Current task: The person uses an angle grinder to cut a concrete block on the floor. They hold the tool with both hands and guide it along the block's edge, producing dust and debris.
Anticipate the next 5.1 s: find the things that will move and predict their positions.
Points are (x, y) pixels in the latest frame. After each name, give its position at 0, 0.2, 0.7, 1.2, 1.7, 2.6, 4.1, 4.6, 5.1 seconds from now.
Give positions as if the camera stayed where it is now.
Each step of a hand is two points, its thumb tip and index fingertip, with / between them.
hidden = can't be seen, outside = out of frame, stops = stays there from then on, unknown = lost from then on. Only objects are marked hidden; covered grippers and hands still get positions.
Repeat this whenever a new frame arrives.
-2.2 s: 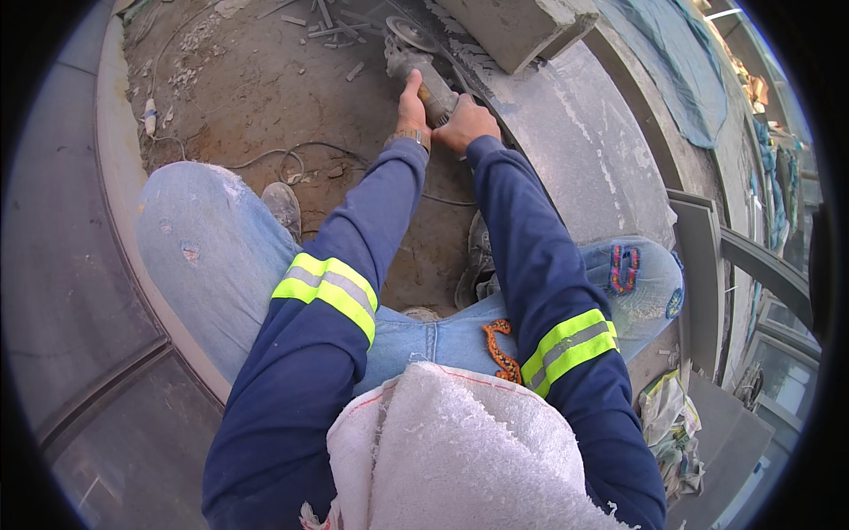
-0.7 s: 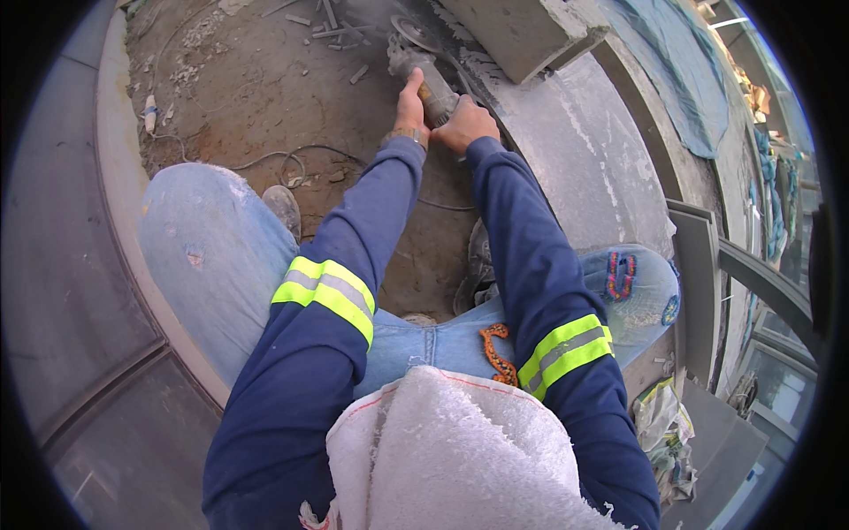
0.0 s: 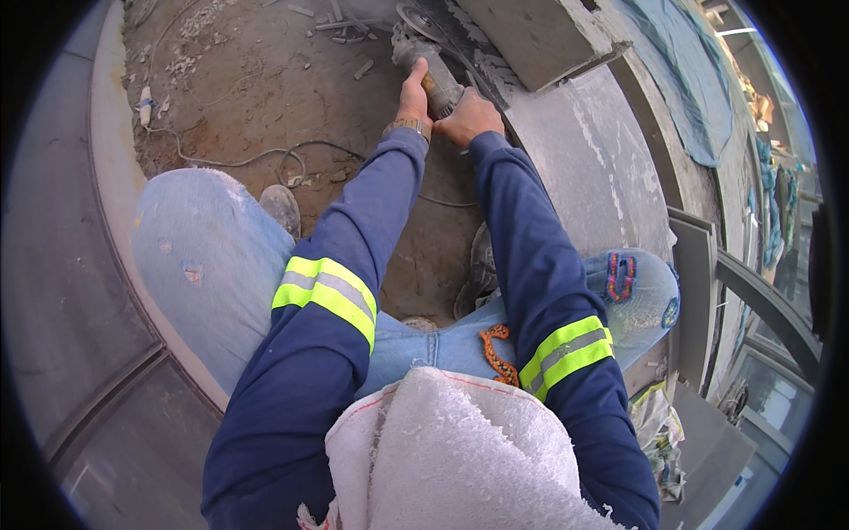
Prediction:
dusty grey angle grinder: (431, 68) (432, 67) (436, 65) (434, 70) (437, 80) (441, 86) (445, 92) (443, 87) (439, 81)
left hand: (418, 58)/(439, 64) (418, 56)/(439, 62) (418, 54)/(440, 59) (413, 58)/(442, 68) (416, 66)/(445, 77) (419, 72)/(450, 84) (425, 77)/(454, 89) (422, 72)/(451, 84) (419, 66)/(448, 78)
right hand: (436, 124)/(467, 93) (437, 120)/(466, 90) (435, 118)/(467, 89) (433, 126)/(470, 96) (438, 136)/(475, 113) (445, 145)/(480, 119) (450, 151)/(482, 125) (445, 147)/(479, 122) (443, 139)/(476, 115)

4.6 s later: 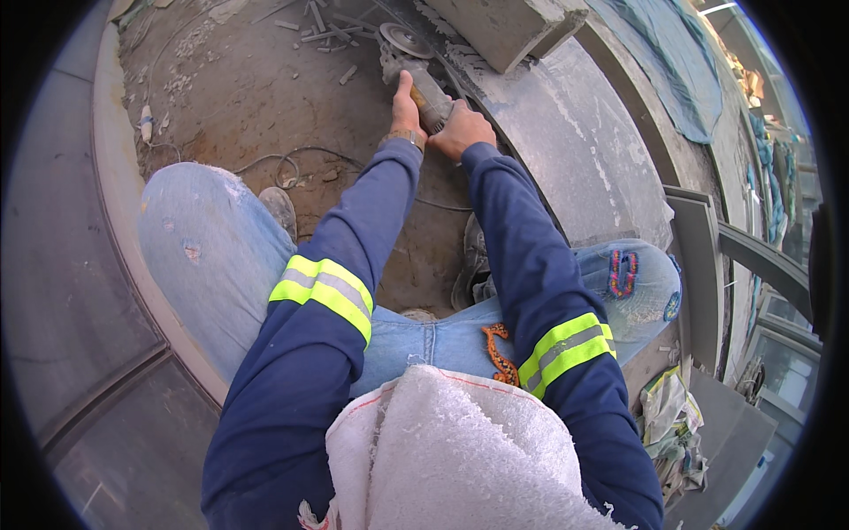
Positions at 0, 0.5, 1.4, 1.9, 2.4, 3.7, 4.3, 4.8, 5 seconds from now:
dusty grey angle grinder: (421, 82) (416, 77) (411, 66) (412, 64) (414, 75) (425, 87) stops
left hand: (400, 70)/(430, 79) (396, 65)/(426, 74) (393, 56)/(421, 63) (393, 54)/(421, 60) (395, 63)/(424, 72) (402, 73)/(433, 82) stops
right hand: (427, 138)/(460, 112) (425, 131)/(456, 105) (415, 119)/(450, 94) (419, 115)/(451, 92) (423, 127)/(454, 103) (435, 141)/(464, 115) stops

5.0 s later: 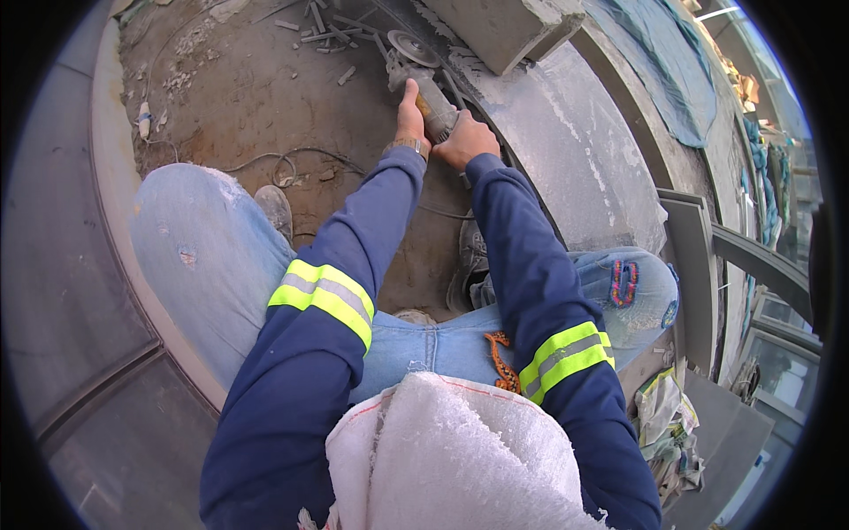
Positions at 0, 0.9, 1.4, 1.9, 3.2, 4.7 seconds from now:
dusty grey angle grinder: (427, 90) (420, 82) (417, 74) (415, 71) (414, 72) (423, 95)
left hand: (407, 78)/(436, 88) (401, 71)/(430, 80) (398, 65)/(427, 73) (397, 61)/(425, 69) (394, 62)/(421, 68) (399, 82)/(431, 91)
right hand: (435, 146)/(464, 121) (427, 138)/(459, 114) (424, 129)/(455, 106) (423, 125)/(454, 101) (420, 121)/(451, 95) (434, 145)/(460, 117)

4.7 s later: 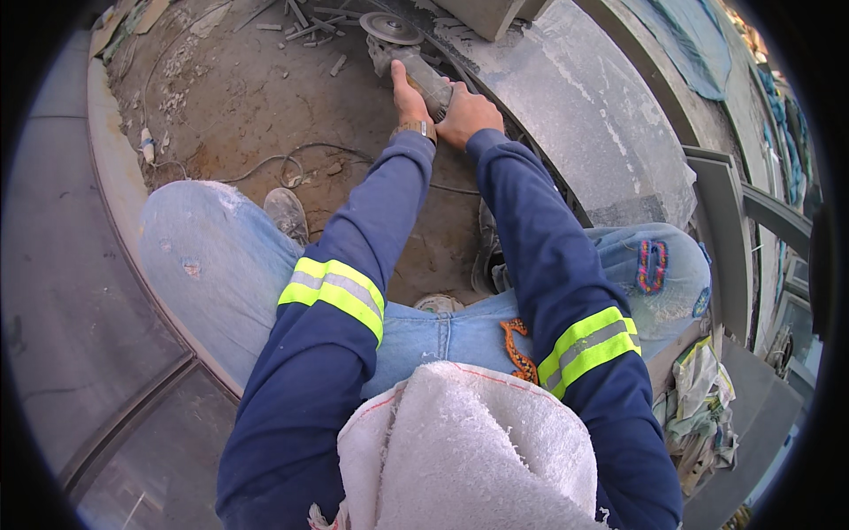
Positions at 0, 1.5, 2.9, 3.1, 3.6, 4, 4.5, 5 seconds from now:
dusty grey angle grinder: (414, 72) (417, 74) (416, 63) (415, 62) (410, 56) (407, 53) (405, 50) (404, 45)
left hand: (387, 62)/(424, 65) (389, 66)/(428, 69) (394, 60)/(431, 65) (394, 59)/(429, 63) (392, 53)/(425, 58) (389, 49)/(423, 54) (386, 46)/(420, 50) (385, 40)/(417, 44)
right hand: (434, 122)/(457, 88) (434, 127)/(463, 95) (436, 125)/(466, 93) (433, 123)/(465, 89) (428, 117)/(459, 84) (426, 114)/(457, 75) (423, 106)/(452, 76) (419, 99)/(448, 68)

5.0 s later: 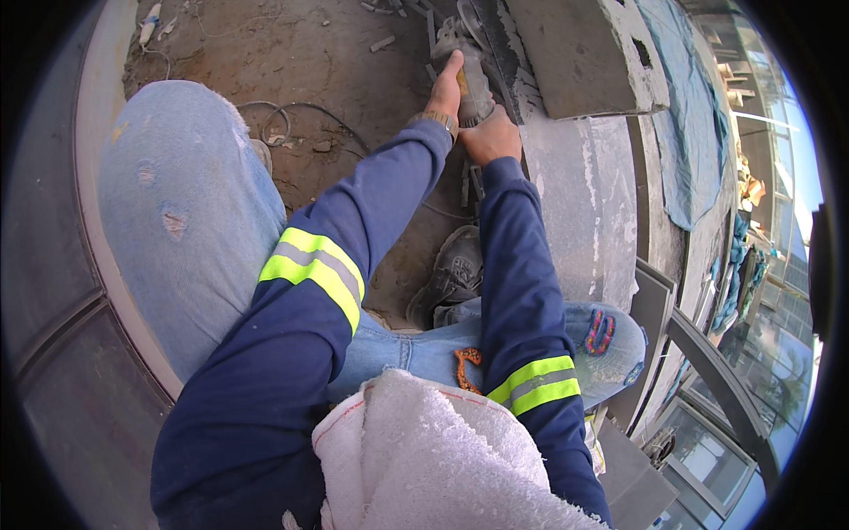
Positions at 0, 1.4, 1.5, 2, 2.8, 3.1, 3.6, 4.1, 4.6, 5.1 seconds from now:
dusty grey angle grinder: (468, 66) (469, 82) (470, 82) (468, 71) (471, 81) (470, 73) (470, 82) (473, 89) (471, 78) (471, 79)
left hand: (455, 51)/(478, 71) (451, 67)/(473, 88) (452, 67)/(474, 89) (449, 59)/(469, 73) (454, 66)/(477, 86) (454, 60)/(475, 75) (450, 66)/(474, 87) (455, 73)/(481, 94) (458, 64)/(481, 84) (455, 62)/(478, 81)
right hand: (452, 124)/(491, 109) (451, 143)/(494, 124) (452, 144)/(494, 124) (450, 131)/(492, 112) (453, 142)/(495, 123) (453, 135)/(495, 115) (454, 145)/(497, 119) (456, 153)/(498, 129) (452, 140)/(496, 117) (453, 141)/(496, 119)

